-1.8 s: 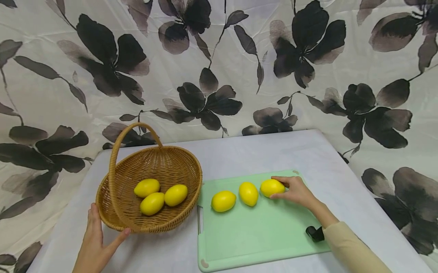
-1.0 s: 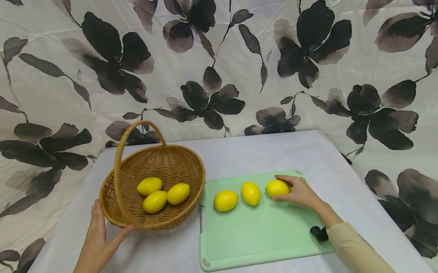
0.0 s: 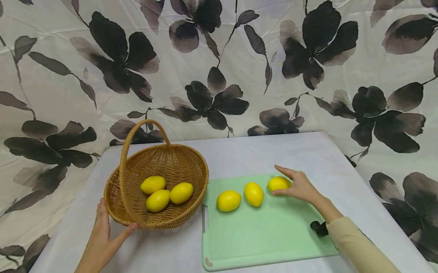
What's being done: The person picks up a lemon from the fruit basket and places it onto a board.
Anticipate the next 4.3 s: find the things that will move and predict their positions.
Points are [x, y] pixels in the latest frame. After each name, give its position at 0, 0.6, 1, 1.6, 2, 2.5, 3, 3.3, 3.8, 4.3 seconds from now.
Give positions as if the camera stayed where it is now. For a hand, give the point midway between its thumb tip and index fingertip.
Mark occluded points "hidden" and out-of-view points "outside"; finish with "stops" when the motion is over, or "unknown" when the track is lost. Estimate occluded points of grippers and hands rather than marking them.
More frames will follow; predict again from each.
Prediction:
right hand: [266, 179] [265, 177] [254, 172] [246, 172] [239, 171] [227, 169] [218, 169] [212, 169] [193, 169] [174, 169]

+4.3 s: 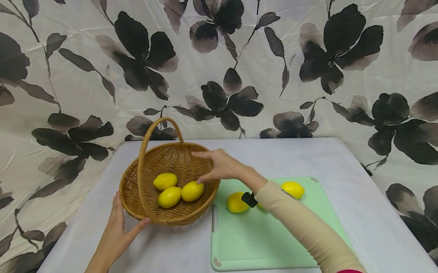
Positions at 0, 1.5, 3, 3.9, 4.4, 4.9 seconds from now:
right hand: [188, 167] [160, 167] [151, 182] [156, 194] [165, 192] [164, 196]

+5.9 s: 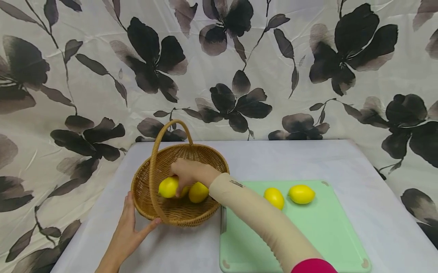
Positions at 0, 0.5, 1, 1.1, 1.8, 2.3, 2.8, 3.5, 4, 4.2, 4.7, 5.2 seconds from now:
yellow lemon: [170, 187] [188, 175] [204, 173] [205, 172] [216, 170] [227, 174] [236, 180] [243, 200] [250, 218] [254, 224] [257, 227] [254, 230]
right hand: [169, 189] [185, 176] [199, 172] [200, 171] [212, 169] [222, 174] [230, 181] [238, 198] [245, 216] [248, 223] [252, 225] [251, 227]

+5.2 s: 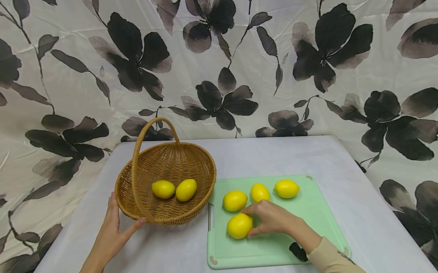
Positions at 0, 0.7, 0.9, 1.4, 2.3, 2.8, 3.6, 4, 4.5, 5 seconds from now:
right hand: [237, 223] [240, 222] [240, 222] [238, 216] [235, 208] [230, 202] [219, 191] [211, 185] [204, 184] [196, 181]

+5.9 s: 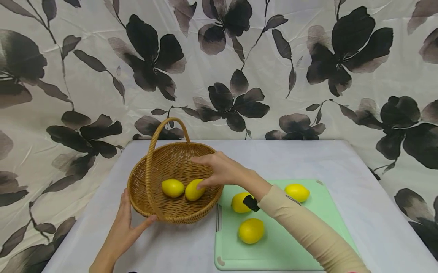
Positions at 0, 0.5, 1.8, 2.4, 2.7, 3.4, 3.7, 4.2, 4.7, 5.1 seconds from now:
yellow lemon: [173, 188] [173, 188] [173, 188] [173, 188] [173, 188] [170, 187] [170, 188] [170, 186] [167, 175] [171, 171]
right hand: [188, 173] [179, 172] [157, 170] [147, 170] [148, 173] [163, 192] [164, 191] [162, 189] [159, 178] [161, 174]

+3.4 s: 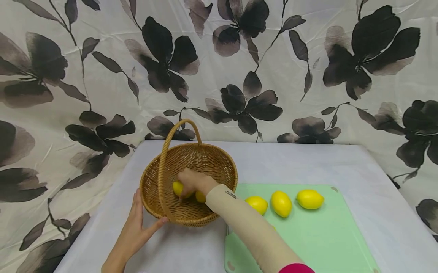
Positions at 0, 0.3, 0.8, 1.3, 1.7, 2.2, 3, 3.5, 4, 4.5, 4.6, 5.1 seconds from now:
yellow lemon: [181, 188] [181, 189] [181, 187] [179, 176] [183, 173] [187, 169] [204, 168] [215, 171] [232, 176] [254, 179] [258, 181] [276, 187]
right hand: [174, 192] [175, 191] [174, 190] [171, 179] [173, 174] [178, 168] [195, 167] [206, 169] [222, 174] [245, 176] [249, 178] [267, 184]

